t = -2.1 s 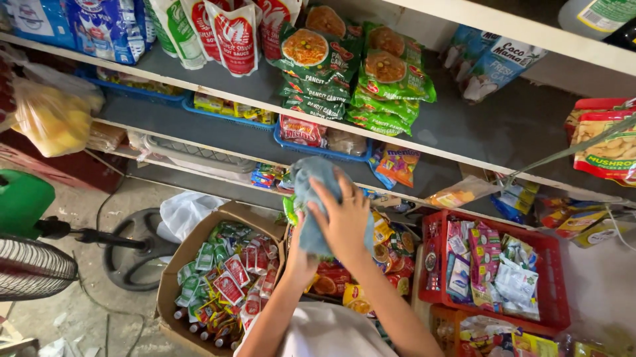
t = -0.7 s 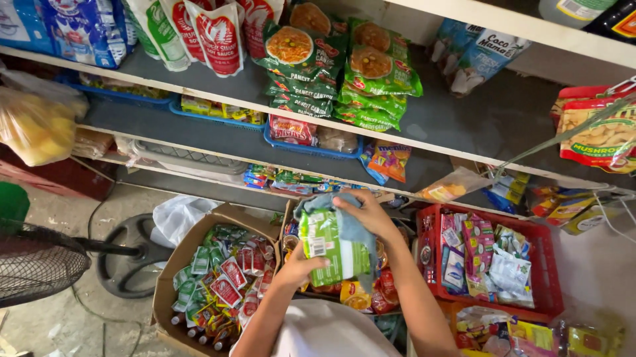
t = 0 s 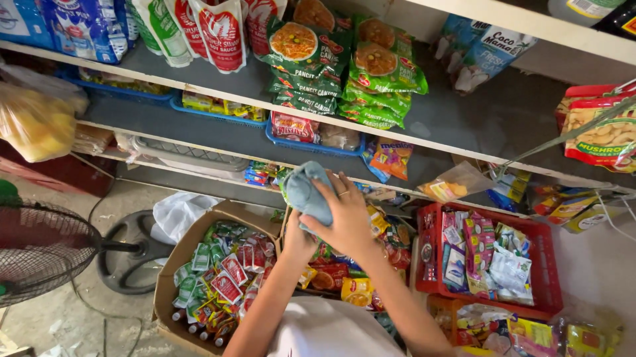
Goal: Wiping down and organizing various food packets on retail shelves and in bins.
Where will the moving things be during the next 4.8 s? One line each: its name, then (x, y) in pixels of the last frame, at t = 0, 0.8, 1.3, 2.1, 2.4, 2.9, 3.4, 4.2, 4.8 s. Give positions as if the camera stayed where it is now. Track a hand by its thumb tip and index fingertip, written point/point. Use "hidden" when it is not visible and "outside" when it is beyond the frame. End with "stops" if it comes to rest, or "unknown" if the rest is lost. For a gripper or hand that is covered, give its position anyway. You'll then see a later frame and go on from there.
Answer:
blue-gray cleaning cloth: (309, 192) (346, 195) (329, 207) (367, 209) (314, 216) (335, 195) (354, 213) (333, 198) (351, 251)
light green Pancit Canton packet: (286, 186) (314, 210) (307, 200) (326, 218) (340, 189) (332, 235) (336, 241) (316, 207) (336, 207)
left hand: (302, 199)/(313, 190) (294, 195)/(312, 191) (302, 200)/(318, 190) (308, 211)/(314, 202) (340, 242)/(333, 213) (344, 256)/(353, 226) (335, 258)/(339, 226) (283, 210)/(318, 193) (309, 210)/(320, 203)
right hand: (304, 218)/(315, 184) (339, 217)/(347, 209) (332, 235)/(346, 194) (372, 189)/(375, 173) (318, 236)/(314, 210) (331, 199)/(335, 184) (363, 189)/(363, 185) (313, 241)/(339, 187) (356, 212)/(368, 190)

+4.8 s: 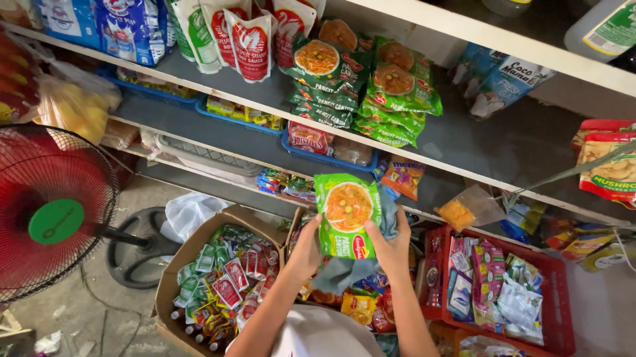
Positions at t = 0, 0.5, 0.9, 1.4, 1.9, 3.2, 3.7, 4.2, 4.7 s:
blue-gray cleaning cloth: (360, 260) (390, 223) (317, 226) (350, 193) (329, 226) (310, 240) (354, 262) (380, 235) (389, 213)
light green Pancit Canton packet: (348, 215) (327, 216) (337, 200) (327, 220) (343, 205) (316, 196) (326, 187) (373, 168) (384, 158)
left hand: (321, 216)/(332, 210) (323, 216)/(330, 209) (322, 229)/(328, 206) (317, 216)/(336, 209) (301, 217)/(327, 211) (293, 207)/(311, 193) (319, 188)/(334, 181) (371, 188)/(370, 180) (379, 181)/(376, 165)
right hand: (367, 221)/(380, 201) (414, 222)/(402, 203) (310, 239)/(307, 212) (353, 194)/(362, 175) (322, 235)/(323, 214) (308, 256)/(314, 238) (346, 236)/(354, 220) (395, 201)/(393, 202) (407, 185)/(405, 184)

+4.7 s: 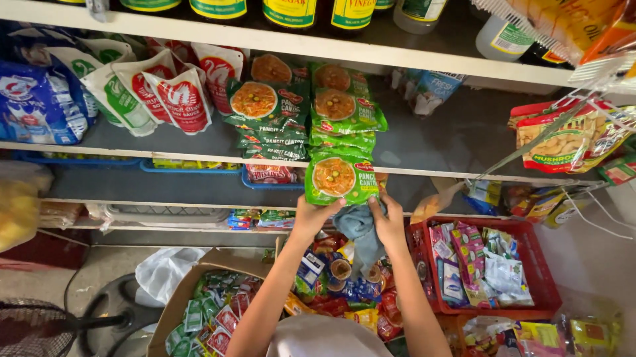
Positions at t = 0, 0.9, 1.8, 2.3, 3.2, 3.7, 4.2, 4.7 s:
blue-gray cleaning cloth: (360, 230) (354, 213) (356, 200) (356, 195) (365, 200) (379, 235) (340, 234) (354, 275)
light green Pancit Canton packet: (341, 178) (337, 155) (335, 143) (333, 147) (328, 139) stops
left hand: (342, 202)/(336, 186) (340, 173)/(319, 160) (332, 165)/(323, 171) (329, 164)/(321, 156) (318, 174)/(312, 158) (369, 252)/(361, 229) (330, 253)/(324, 234) (291, 263)/(294, 265)
right hand: (370, 199)/(368, 198) (366, 173)/(367, 176) (362, 159)/(368, 166) (360, 160)/(367, 162) (380, 173)/(382, 176) (408, 218)/(390, 214) (338, 239)/(342, 231) (353, 261)/(357, 255)

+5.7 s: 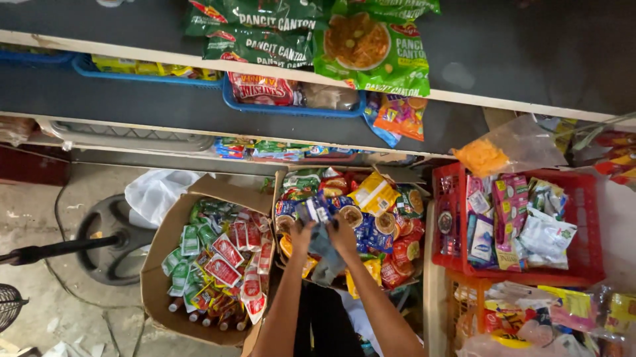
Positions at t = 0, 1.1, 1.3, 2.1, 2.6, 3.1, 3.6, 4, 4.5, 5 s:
blue-gray cleaning cloth: (328, 253) (358, 264) (365, 258) (359, 309) (416, 268) (391, 281) (365, 286) (397, 247) (418, 275) (362, 328)
light green Pancit Canton packet: hidden (328, 223) (330, 231) (377, 220) (369, 267) (352, 286) (329, 227) (343, 266) (348, 261) (322, 268)
dark blue packet with white label: (314, 209) (392, 229) (403, 256) stops
left hand: (319, 215)/(308, 206) (336, 233)/(326, 225) (332, 249)/(330, 237) (355, 275)/(360, 240) (360, 281)/(363, 235) (358, 275)/(376, 249) (312, 248)/(340, 225) (296, 264)/(338, 230) (313, 249)/(305, 217) (334, 279)/(360, 234)
right hand: (326, 223)/(331, 217) (378, 243)/(375, 243) (382, 244)/(378, 239) outside/(334, 319) (431, 264)/(449, 230) (372, 295)/(388, 272) (363, 329)/(382, 303) (417, 229)/(419, 197) (374, 309)/(404, 254) (357, 345)/(368, 315)

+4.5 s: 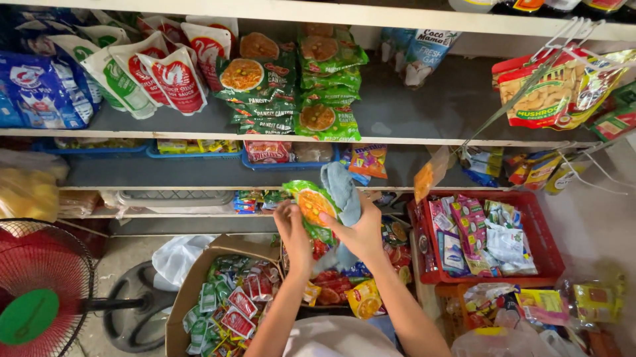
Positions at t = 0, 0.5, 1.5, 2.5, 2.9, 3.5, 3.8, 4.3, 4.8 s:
blue-gray cleaning cloth: (342, 198) (306, 199) (327, 199) (336, 218) (368, 190) (313, 226) (361, 199) (301, 200) (330, 237)
light green Pancit Canton packet: (312, 208) (300, 218) (313, 226) (314, 237) (310, 212) (294, 194) (298, 209) (292, 218) (309, 205)
left hand: (293, 208)/(290, 200) (305, 217)/(320, 200) (308, 224)/(305, 211) (310, 234)/(317, 219) (279, 209)/(287, 202) (264, 204)/(276, 193) (264, 212)/(278, 199) (273, 221)/(284, 210) (291, 213)/(292, 204)
right hand: (322, 216)/(335, 191) (309, 216)/(304, 185) (323, 197)/(324, 173) (343, 193)/(348, 196) (402, 176)/(380, 165) (320, 233)/(311, 224) (367, 193)/(372, 180) (320, 210)/(323, 186) (321, 214)/(326, 189)

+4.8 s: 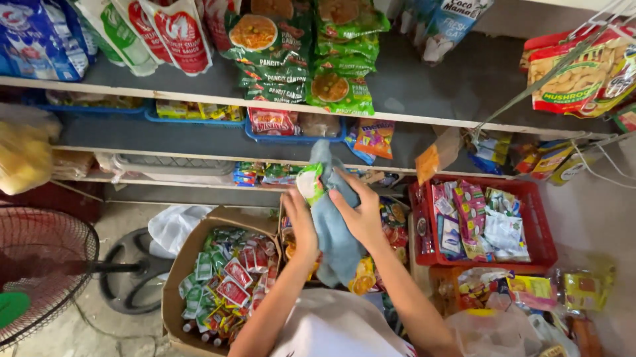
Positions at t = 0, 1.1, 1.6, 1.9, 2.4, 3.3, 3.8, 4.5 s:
blue-gray cleaning cloth: (334, 218) (305, 180) (278, 191) (290, 186) (277, 181) (268, 196) (338, 204) (303, 179)
light green Pancit Canton packet: (311, 184) (294, 212) (280, 194) (274, 202) (271, 203) (273, 179) (277, 191) (298, 210)
left hand: (293, 192)/(293, 183) (281, 192)/(298, 178) (254, 198)/(269, 180) (252, 198)/(272, 178) (248, 194)/(270, 174) (247, 197)/(261, 179) (260, 192)/(270, 180) (303, 222)/(291, 192)
right hand: (327, 194)/(333, 169) (298, 212)/(316, 167) (306, 232)/(290, 216) (287, 208)/(302, 165) (286, 202)/(292, 192) (280, 217)/(269, 201) (359, 178)/(357, 169) (311, 163)/(296, 152)

